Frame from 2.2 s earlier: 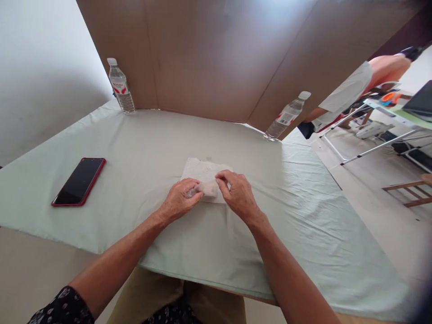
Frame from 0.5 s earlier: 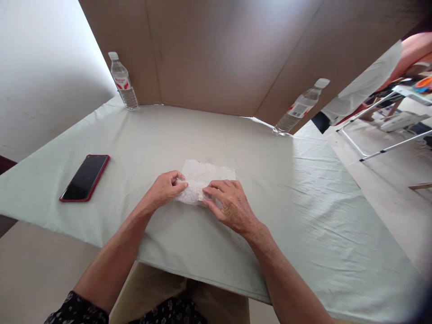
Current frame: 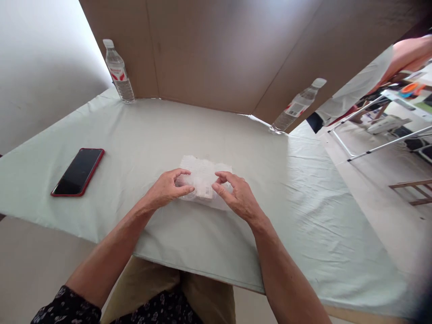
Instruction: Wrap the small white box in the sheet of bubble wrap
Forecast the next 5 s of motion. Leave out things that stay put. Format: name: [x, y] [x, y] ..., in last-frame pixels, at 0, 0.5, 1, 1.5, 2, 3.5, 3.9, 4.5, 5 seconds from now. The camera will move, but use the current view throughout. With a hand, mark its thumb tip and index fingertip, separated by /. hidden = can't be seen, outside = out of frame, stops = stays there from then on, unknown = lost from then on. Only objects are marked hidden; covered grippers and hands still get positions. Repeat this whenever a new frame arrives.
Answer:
small white box: [204, 191] [204, 192] [205, 201] [204, 198] [204, 206] hidden hidden hidden hidden
sheet of bubble wrap: [205, 182] [203, 193] [204, 195] [205, 187] [206, 192] [201, 189] [203, 191] [204, 191] [207, 191]
left hand: [194, 187]/[192, 176] [184, 210]/[185, 212] [189, 205]/[183, 207] [199, 195]/[195, 194] [203, 200]/[196, 200] [179, 198]/[172, 192] [177, 203]/[163, 204] [181, 198]/[172, 196] [185, 198]/[177, 199]
right hand: [215, 184]/[213, 176] [207, 200]/[202, 186] [213, 211]/[212, 195] [210, 195]/[213, 197] [212, 202]/[215, 206] [194, 208]/[196, 203] [196, 207]/[195, 206] stops

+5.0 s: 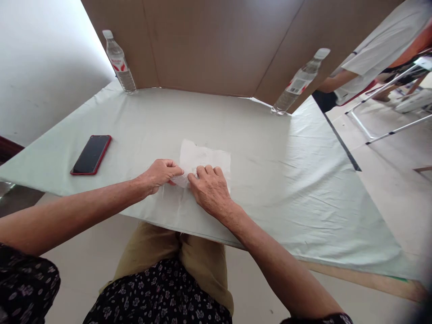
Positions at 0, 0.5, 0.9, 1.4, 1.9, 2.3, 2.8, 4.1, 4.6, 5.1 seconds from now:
sheet of bubble wrap: [204, 166] [207, 162] [211, 170] [211, 170] [205, 166] [201, 164] [202, 166] [203, 186] [205, 170] [205, 167]
left hand: [184, 172]/[177, 173] [194, 171]/[192, 170] [199, 179]/[200, 179] [202, 181]/[205, 178] [202, 181]/[204, 180] [202, 180]/[200, 174] [201, 181]/[201, 179] [197, 183]/[199, 178] [202, 174]/[205, 163] [203, 177]/[200, 152]
right hand: [197, 180]/[194, 181] [194, 186]/[196, 181] [235, 189]/[244, 178] [216, 177]/[228, 163] [207, 172]/[218, 160] [208, 186]/[204, 165] [219, 168]/[223, 161] [206, 196]/[201, 178] [211, 164]/[209, 167] [210, 167]/[205, 167]

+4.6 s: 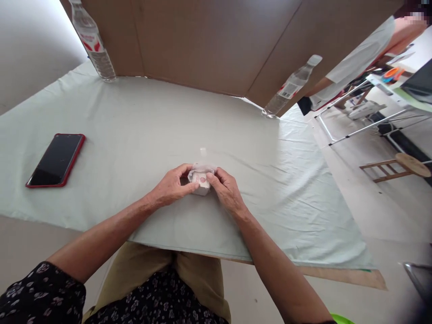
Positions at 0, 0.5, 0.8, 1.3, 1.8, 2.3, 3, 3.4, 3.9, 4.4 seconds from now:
small white box: [202, 184] [202, 184] [202, 183] [202, 185] [202, 186] [204, 187] [201, 181] [202, 185] [199, 179] [197, 175]
left hand: [199, 184]/[201, 170] [199, 187]/[195, 158] [200, 188]/[196, 174] [198, 191]/[198, 179] [197, 192]/[201, 180] [199, 193]/[205, 179] [201, 183]/[199, 167] [200, 180]/[196, 155] [196, 172]/[194, 153] [188, 162]/[188, 153]
right hand: [208, 172]/[205, 175] [207, 176]/[200, 173] [210, 173]/[204, 170] [207, 175]/[199, 176] [210, 175]/[205, 178] [210, 176]/[203, 176] [204, 184]/[206, 172] [206, 177]/[204, 170] [204, 165]/[204, 165] [214, 167]/[211, 164]

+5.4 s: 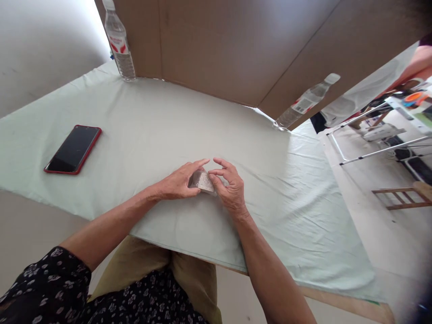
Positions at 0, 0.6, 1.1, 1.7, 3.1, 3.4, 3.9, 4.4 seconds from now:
small white box: [206, 182] [206, 190] [209, 178] [210, 178] [260, 187] stops
sheet of bubble wrap: [205, 182] [213, 171] [211, 168] [212, 170] [206, 179] stops
left hand: [197, 189]/[209, 160] [204, 181]/[206, 156] [211, 185]/[208, 169] [180, 160]/[183, 154] [194, 196]/[193, 177] [195, 195]/[195, 174] [194, 191]/[199, 175] [193, 197]/[198, 174]
right hand: [212, 174]/[209, 173] [229, 121]/[226, 124] [219, 175]/[223, 176] [243, 170]/[239, 166] [258, 187]/[270, 176] [215, 190]/[212, 181] [213, 199]/[217, 178] [221, 199]/[223, 180]

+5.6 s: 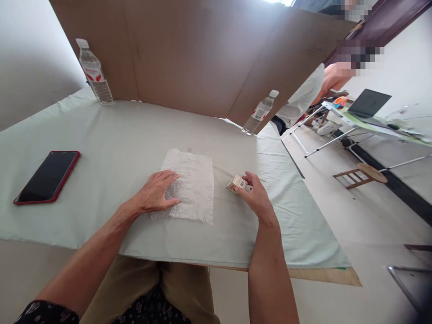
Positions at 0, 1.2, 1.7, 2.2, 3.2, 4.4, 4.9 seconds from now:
small white box: [238, 184] [198, 177] [188, 181] [187, 182] [187, 183] stops
sheet of bubble wrap: [188, 185] [188, 185] [188, 185] [188, 185] [188, 185] [187, 173] [187, 175]
left hand: [178, 199]/[180, 177] [176, 200]/[180, 176] [175, 201]/[180, 177] [174, 202]/[180, 177] [173, 192]/[180, 175] [182, 181]/[178, 184] [183, 183]/[179, 184]
right hand: [236, 187]/[243, 172] [195, 184]/[199, 171] [186, 190]/[184, 172] [188, 190]/[187, 173] [195, 218]/[188, 211] [194, 179]/[195, 182] [194, 179]/[195, 182]

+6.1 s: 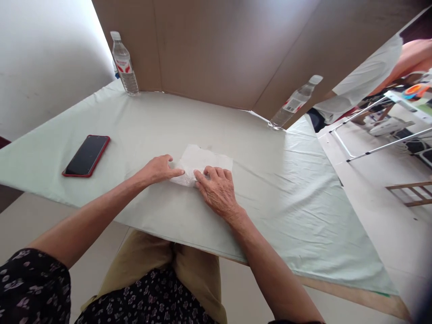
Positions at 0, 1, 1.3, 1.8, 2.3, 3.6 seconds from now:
sheet of bubble wrap: [202, 166] [208, 165] [212, 165] [214, 173] [213, 170] [205, 164]
left hand: [183, 171]/[172, 161] [195, 170]/[192, 169] [193, 174]/[201, 174] [199, 180]/[204, 177] stops
right hand: [199, 182]/[196, 174] [198, 183]/[199, 176] [203, 185]/[200, 181] [232, 186]/[239, 181] [218, 179]/[227, 166] [208, 172]/[222, 157]

